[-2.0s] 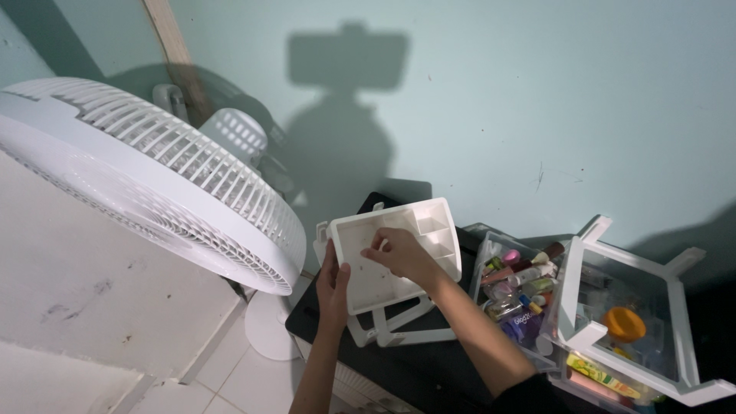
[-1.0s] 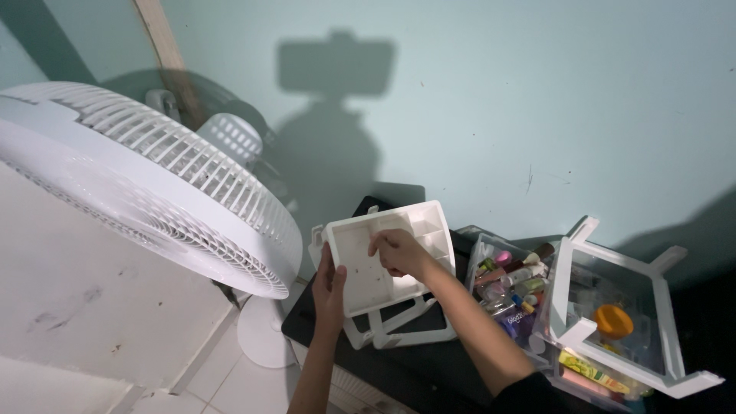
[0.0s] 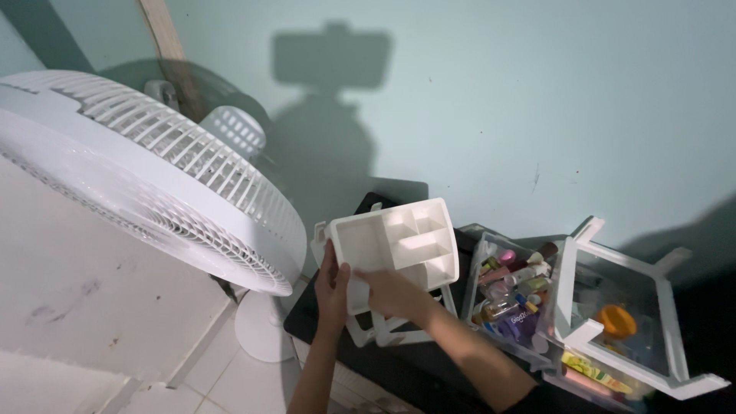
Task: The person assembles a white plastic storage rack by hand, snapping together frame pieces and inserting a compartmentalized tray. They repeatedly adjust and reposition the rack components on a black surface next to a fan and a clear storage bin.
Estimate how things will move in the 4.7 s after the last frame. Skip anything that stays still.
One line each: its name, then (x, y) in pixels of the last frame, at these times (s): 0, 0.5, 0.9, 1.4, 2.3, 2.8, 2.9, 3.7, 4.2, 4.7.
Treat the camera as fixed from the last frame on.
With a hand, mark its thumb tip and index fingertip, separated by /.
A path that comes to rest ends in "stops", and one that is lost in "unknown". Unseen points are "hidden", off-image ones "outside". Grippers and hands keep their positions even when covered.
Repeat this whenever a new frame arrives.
white compartment tray: (393, 254) (395, 255) (397, 254) (397, 254) (397, 256) (396, 255) (396, 256) (398, 256) (399, 255) (423, 246)
left hand: (346, 264)/(331, 242) (347, 264)/(331, 241) (348, 265)/(333, 241) (349, 267)/(333, 242) (349, 269)/(334, 244) (347, 269)/(333, 245) (347, 269)/(333, 245) (346, 268)/(337, 246) (350, 269)/(331, 244) (400, 255)/(390, 228)
right hand: (377, 292)/(353, 266) (376, 296)/(359, 258) (365, 265)/(376, 220) (365, 271)/(380, 225) (377, 289)/(373, 247) (377, 284)/(383, 244) (370, 278)/(384, 240) (362, 272)/(341, 238) (383, 251)/(379, 250) (427, 231)/(424, 238)

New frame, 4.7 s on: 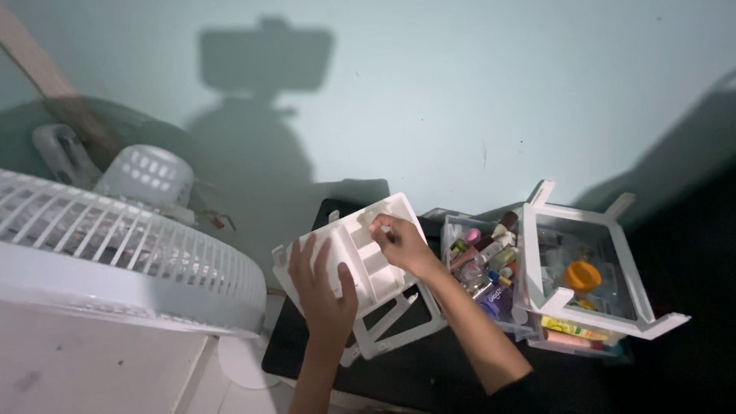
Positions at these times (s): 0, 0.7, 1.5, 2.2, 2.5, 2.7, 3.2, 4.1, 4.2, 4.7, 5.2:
white compartment tray: (359, 255) (359, 262) (358, 260) (353, 258) (336, 252) stops
purple baby wipes pack: hidden hidden (613, 385) (613, 385) (613, 385) (588, 384) (573, 374) (525, 371) (522, 371) (508, 366) (490, 363)
left hand: (343, 266)/(326, 242) (358, 247)/(356, 241) (360, 249)/(357, 241) (368, 248)/(367, 224) (466, 315)/(457, 314) (506, 398)/(508, 362) (484, 378)/(490, 359) (450, 351)/(455, 329) (448, 350)/(457, 331) (447, 348)/(455, 332) (440, 349)/(455, 343)
right hand: (371, 230)/(371, 238) (373, 227)/(383, 241) (379, 227)/(384, 240) (388, 229)/(383, 229) (457, 249)/(452, 258) (509, 318)/(511, 331) (529, 367)/(520, 352) (492, 385)/(468, 354) (486, 378)/(466, 355) (470, 375)/(479, 366) (493, 378)/(486, 365)

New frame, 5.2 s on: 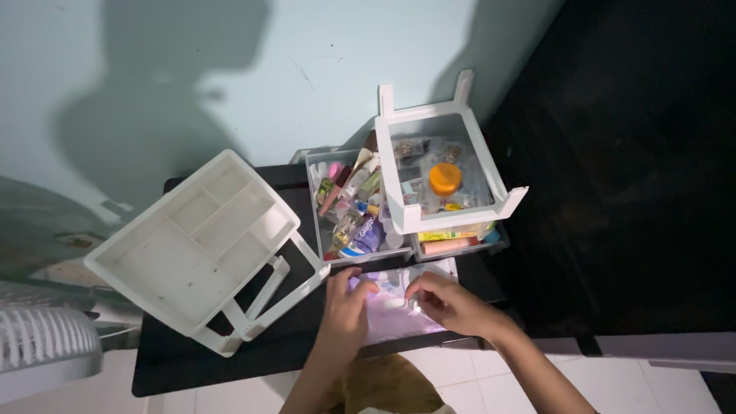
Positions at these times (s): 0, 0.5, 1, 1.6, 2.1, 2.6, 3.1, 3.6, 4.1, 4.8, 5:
white compartment tray: (193, 241) (193, 241) (193, 241) (193, 241) (193, 241) (193, 241) (212, 251) (207, 252) (203, 251) (190, 249) (179, 252)
purple baby wipes pack: (401, 302) (404, 302) (403, 302) (405, 309) (404, 322) (412, 315) stops
white wet wipe: hidden hidden hidden (400, 310) (395, 298) (266, 269) (153, 258) (150, 246) (168, 249) (142, 284) (142, 284)
left hand: (361, 300)/(374, 290) (384, 309)/(391, 304) (387, 311)/(392, 289) (382, 307)/(387, 299) (376, 288)/(371, 283) (178, 316)/(169, 297) (150, 295)/(113, 277) (152, 290)/(128, 271) (143, 291)/(123, 271) (139, 284)/(100, 272) (201, 276)/(167, 259)
right hand: (420, 308)/(408, 299) (417, 308)/(407, 296) (413, 304)/(403, 293) (426, 309)/(403, 298) (404, 318)/(401, 288) (288, 256)/(284, 243) (182, 259)/(182, 246) (201, 280)/(173, 239) (222, 292)/(209, 264) (195, 290)/(181, 271) (243, 259)/(231, 246)

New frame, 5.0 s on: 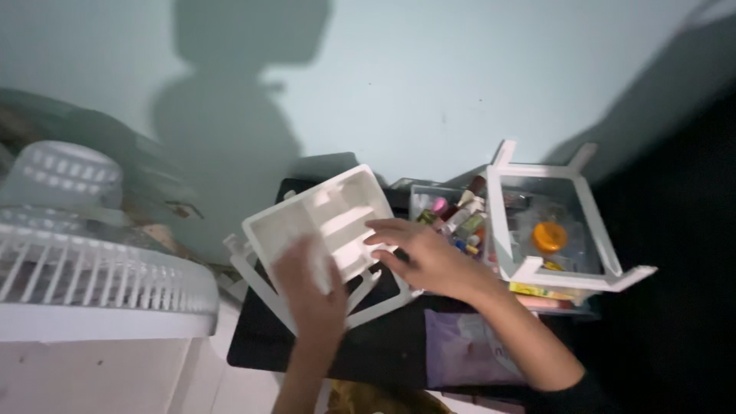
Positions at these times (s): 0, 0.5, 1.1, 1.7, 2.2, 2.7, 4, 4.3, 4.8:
white wet wipe: (313, 256) (313, 256) (313, 256) (313, 256) (313, 256) (287, 223) (281, 221) (284, 222) (278, 225)
left hand: (334, 262)/(313, 240) (463, 356)/(476, 342) (468, 364)/(479, 334) (457, 351)/(467, 330) (379, 307)/(386, 301) (286, 256)/(263, 238) (278, 270)/(288, 254) (280, 273)/(281, 249) (274, 274)/(278, 251)
right hand: (378, 257)/(368, 243) (422, 250)/(410, 239) (374, 239)/(364, 232) (317, 229)/(308, 222) (315, 247)/(306, 242) (308, 264)/(301, 224) (283, 270)/(280, 220) (289, 263)/(271, 226) (288, 253)/(272, 230)

